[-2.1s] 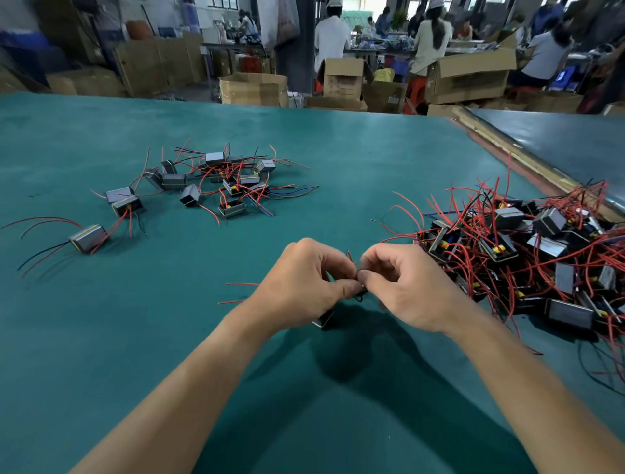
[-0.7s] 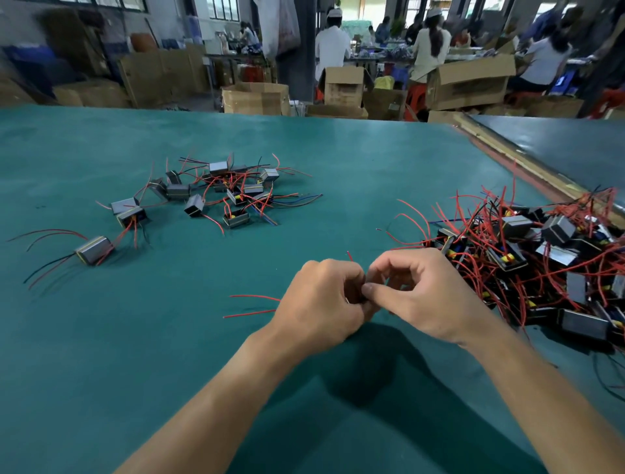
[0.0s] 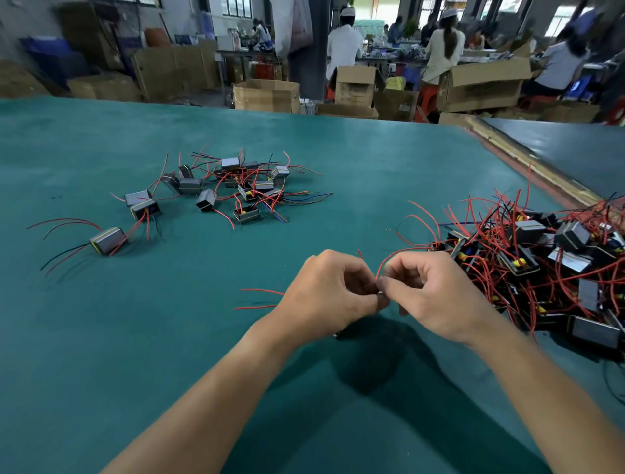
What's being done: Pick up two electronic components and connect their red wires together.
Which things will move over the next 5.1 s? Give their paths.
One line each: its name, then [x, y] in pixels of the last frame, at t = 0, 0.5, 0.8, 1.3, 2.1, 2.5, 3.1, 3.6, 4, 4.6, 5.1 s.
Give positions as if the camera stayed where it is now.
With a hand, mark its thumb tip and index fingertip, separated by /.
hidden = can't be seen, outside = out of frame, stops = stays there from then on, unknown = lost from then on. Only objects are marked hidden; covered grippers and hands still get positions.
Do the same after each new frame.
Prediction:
small black box component with red and black wires: hidden [373, 298] [378, 298] [376, 301] [371, 306] [379, 290] [373, 285] [373, 279] stops
left hand: [387, 298]/[375, 299] [373, 286]/[376, 292] [376, 295]/[373, 301] [392, 290]/[382, 291] [370, 301]/[374, 301] [373, 294]/[374, 298] [377, 284]/[379, 290] [384, 292]/[380, 294] [380, 286]/[374, 290] [379, 292]/[379, 293] [371, 287]/[375, 291]
right hand: [374, 280]/[385, 292] [377, 271]/[385, 286] [372, 278]/[381, 290] [377, 275]/[386, 281] [374, 291]/[371, 290] [376, 291]/[384, 300] [379, 276]/[382, 287] [375, 281]/[375, 286] [377, 276]/[372, 278] [374, 280]/[378, 291] [376, 279]/[374, 282]

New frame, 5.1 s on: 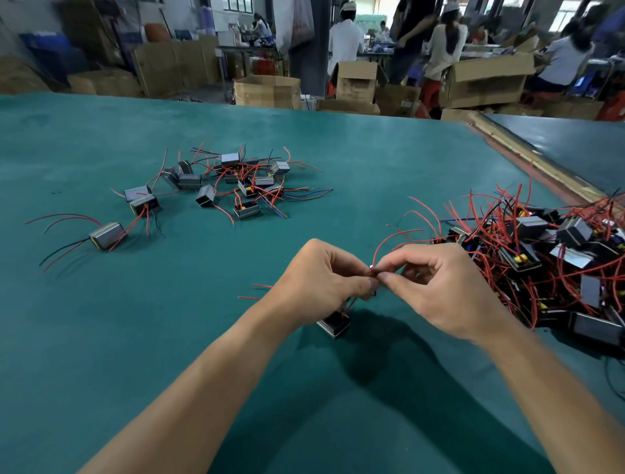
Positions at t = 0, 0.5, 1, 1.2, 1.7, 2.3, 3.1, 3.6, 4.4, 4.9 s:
small black box component with red and black wires: [372, 277] [370, 278] [364, 291] [365, 290] [376, 284] [379, 284] [381, 282] [372, 284] [376, 286] [381, 278]
left hand: [373, 283]/[376, 287] [375, 290]/[376, 289] [370, 276]/[369, 279] [371, 276]/[370, 278] [369, 277]/[371, 279] [376, 296]/[383, 295] [385, 288]/[387, 288] [383, 296]/[364, 272] [379, 296]/[376, 293] [381, 285]/[385, 291]
right hand: [377, 275]/[375, 279] [379, 281]/[374, 281] [373, 291]/[369, 289] [377, 296]/[364, 293] [369, 286]/[362, 287] [375, 282]/[377, 279] [378, 278]/[376, 275] [373, 283]/[372, 278] [375, 284]/[385, 303] [377, 279]/[382, 294]

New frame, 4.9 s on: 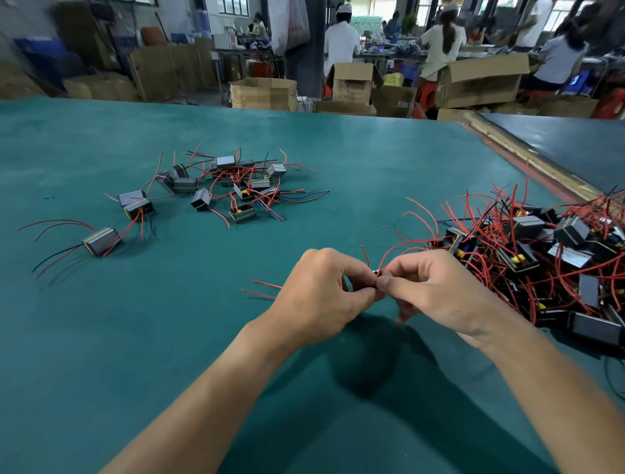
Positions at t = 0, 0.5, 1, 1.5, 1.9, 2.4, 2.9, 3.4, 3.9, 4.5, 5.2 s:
small black box component with red and black wires: hidden [324, 331] [325, 331] [326, 331] [327, 331] [327, 332] [326, 333] [326, 334] [328, 335] [339, 336] [340, 328]
small black box component with red and black wires: [377, 280] [374, 295] [374, 289] [381, 285] [380, 308] [385, 308] [389, 312] [402, 353] [401, 362] [398, 350] [389, 333]
left hand: [377, 286]/[381, 292] [375, 302]/[376, 301] [375, 300]/[376, 301] [375, 287]/[378, 301] [365, 295]/[370, 309] [375, 293]/[376, 304] [379, 299]/[376, 304] [375, 320]/[373, 320] [378, 311]/[375, 318] [367, 286]/[366, 295] [365, 270]/[364, 283]
right hand: [373, 280]/[378, 295] [376, 294]/[369, 296] [370, 291]/[381, 308] [376, 282]/[382, 297] [373, 294]/[371, 296] [375, 290]/[383, 301] [379, 297]/[381, 307] [375, 303]/[371, 304] [377, 301]/[379, 313] [399, 251]/[396, 254] [400, 256]/[399, 263]

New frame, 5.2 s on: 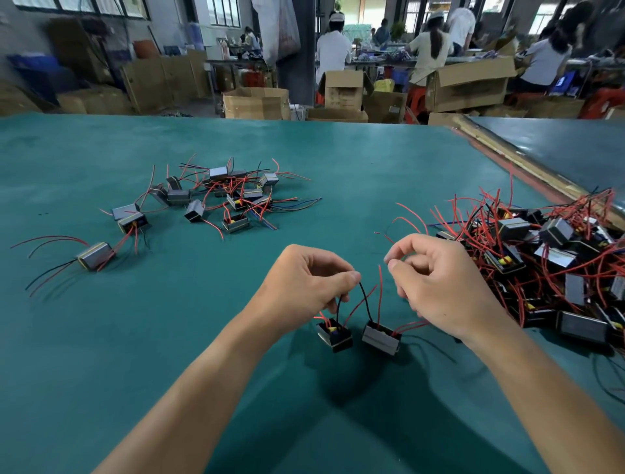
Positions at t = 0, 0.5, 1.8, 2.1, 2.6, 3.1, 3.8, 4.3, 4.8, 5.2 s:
small black box component with red and black wires: [334, 335] [338, 337] [339, 343] [337, 350] [333, 353] [336, 350] [330, 350] stops
small black box component with red and black wires: [382, 338] [382, 341] [381, 348] [380, 354] [373, 368] stops
left hand: [357, 276]/[356, 290] [360, 282]/[360, 288] [362, 303]/[362, 301] [360, 316]/[362, 323] [365, 326]/[365, 332] [374, 309]/[373, 315] [370, 320]/[372, 322] [377, 317]/[373, 326] [371, 322]/[368, 324] [370, 321]/[369, 326]
right hand: [390, 262]/[389, 269] [358, 299]/[367, 314] [372, 291]/[361, 284] [367, 303]/[358, 305] [363, 309]/[369, 317] [375, 297]/[383, 315] [370, 305]/[378, 318] [374, 304]/[388, 319] [379, 302]/[362, 299] [376, 310]/[363, 308]

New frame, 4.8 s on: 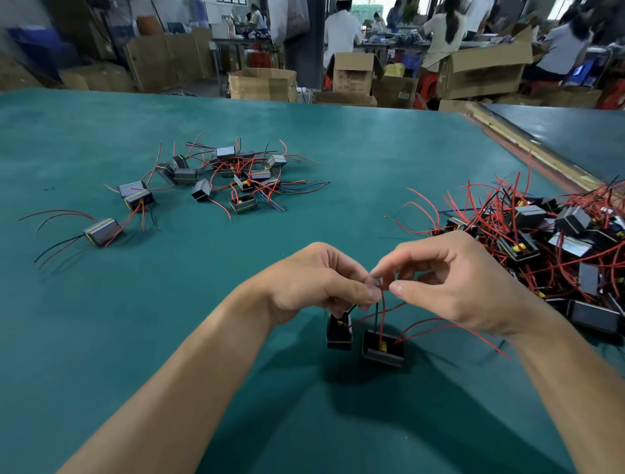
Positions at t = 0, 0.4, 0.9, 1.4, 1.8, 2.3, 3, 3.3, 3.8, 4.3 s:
left hand: [381, 304]/[379, 305] [381, 303]/[379, 308] [375, 312]/[374, 319] [381, 313]/[380, 316] [382, 300]/[382, 308] [381, 290]/[375, 295] [377, 287]/[381, 295] [371, 284]/[375, 285] [363, 269]/[364, 271] [370, 284]/[363, 279]
right hand: [390, 284]/[373, 281] [387, 292]/[374, 290] [379, 298]/[372, 298] [383, 295]/[379, 301] [382, 290]/[390, 306] [378, 279]/[380, 286] [384, 285]/[401, 300] [385, 261]/[383, 275] [384, 260]/[384, 281] [382, 276]/[382, 270]

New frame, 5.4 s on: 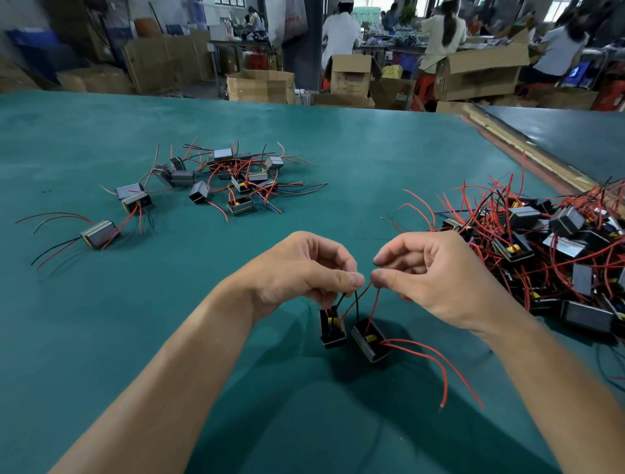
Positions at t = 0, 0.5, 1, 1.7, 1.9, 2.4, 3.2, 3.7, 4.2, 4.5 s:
left hand: [363, 285]/[355, 283] [362, 297]/[354, 293] [377, 263]/[359, 285] [365, 269]/[372, 270] [363, 265]/[370, 267] [370, 274]/[370, 273] [355, 262]/[357, 273] [357, 266]/[360, 277] [368, 272]/[359, 288] [369, 270]/[357, 294]
right hand: [366, 276]/[372, 265] [376, 264]/[382, 278] [375, 274]/[381, 282] [376, 275]/[377, 275] [374, 278]/[376, 275] [370, 282]/[379, 265] [353, 289]/[364, 300] [356, 292]/[372, 305] [355, 296]/[376, 309] [358, 294]/[383, 310]

